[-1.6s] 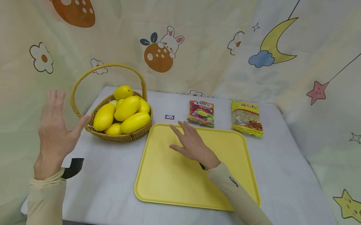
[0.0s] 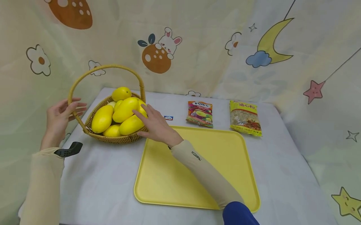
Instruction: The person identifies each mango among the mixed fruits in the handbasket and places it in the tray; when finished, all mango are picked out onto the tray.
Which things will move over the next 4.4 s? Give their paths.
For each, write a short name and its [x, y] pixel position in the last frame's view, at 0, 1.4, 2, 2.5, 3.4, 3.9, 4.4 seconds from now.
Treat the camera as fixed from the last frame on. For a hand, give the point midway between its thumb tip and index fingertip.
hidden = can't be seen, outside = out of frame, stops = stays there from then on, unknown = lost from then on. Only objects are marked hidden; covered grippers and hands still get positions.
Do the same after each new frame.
yellow mango: [131, 125] [141, 127] [157, 134] [158, 138] [159, 141] stops
right hand: [135, 123] [144, 129] [161, 134] [161, 136] [161, 141] [157, 141] [146, 127]

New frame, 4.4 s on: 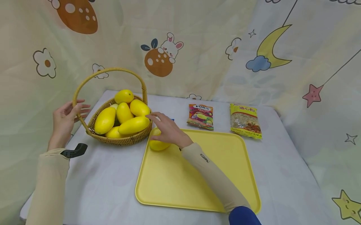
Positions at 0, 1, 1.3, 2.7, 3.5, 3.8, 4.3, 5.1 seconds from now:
yellow mango: [134, 126] [131, 126] [132, 126] [167, 122] [183, 131] [184, 133] [184, 136] [178, 142]
right hand: [148, 128] [131, 127] [133, 127] [171, 124] [186, 132] [187, 134] [186, 137] [175, 131]

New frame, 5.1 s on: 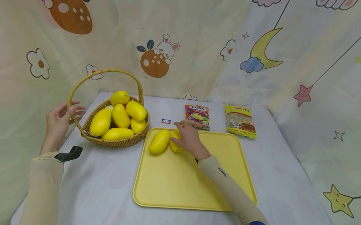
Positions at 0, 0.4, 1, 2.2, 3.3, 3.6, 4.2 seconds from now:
yellow mango: [136, 111] [136, 111] [134, 110] [133, 110] [165, 109] [178, 114] [196, 126]
right hand: [172, 131] [154, 120] [137, 113] [135, 112] [168, 112] [181, 116] [198, 128]

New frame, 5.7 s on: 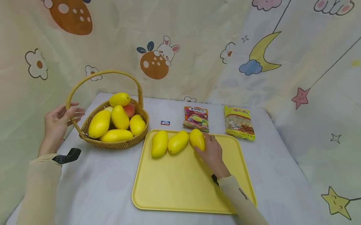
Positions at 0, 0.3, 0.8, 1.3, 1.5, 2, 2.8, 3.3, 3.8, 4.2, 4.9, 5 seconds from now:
yellow mango: [120, 99] [120, 99] [120, 99] [120, 99] [120, 99] [120, 99] [119, 99] [118, 99] [119, 98] [122, 98] [145, 106] [150, 108]
right hand: [200, 141] [196, 135] [171, 125] [144, 116] [139, 113] [125, 103] [119, 96] [119, 97] [120, 96] [123, 98] [148, 109] [154, 111]

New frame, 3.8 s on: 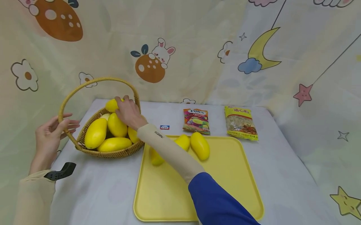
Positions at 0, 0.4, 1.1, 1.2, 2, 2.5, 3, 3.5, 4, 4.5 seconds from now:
yellow mango: [115, 105] [118, 106] [142, 113] [148, 115] [203, 128] [215, 135] [215, 143] [215, 145] [213, 143] [216, 146]
right hand: [116, 103] [119, 105] [146, 116] [152, 118] [208, 131] [220, 138] [222, 148] [221, 151] [211, 142] [173, 132]

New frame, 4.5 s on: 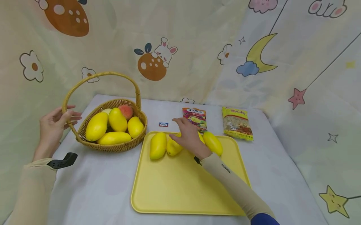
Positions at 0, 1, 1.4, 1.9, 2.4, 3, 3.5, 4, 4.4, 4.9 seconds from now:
yellow mango: [117, 120] [116, 119] [116, 118] [114, 118] [115, 115] [130, 116] [141, 139] [147, 163] [150, 177] [150, 178]
right hand: [172, 128] [117, 115] [113, 113] [111, 115] [114, 111] [127, 108] [138, 131] [144, 155] [146, 167] [145, 167]

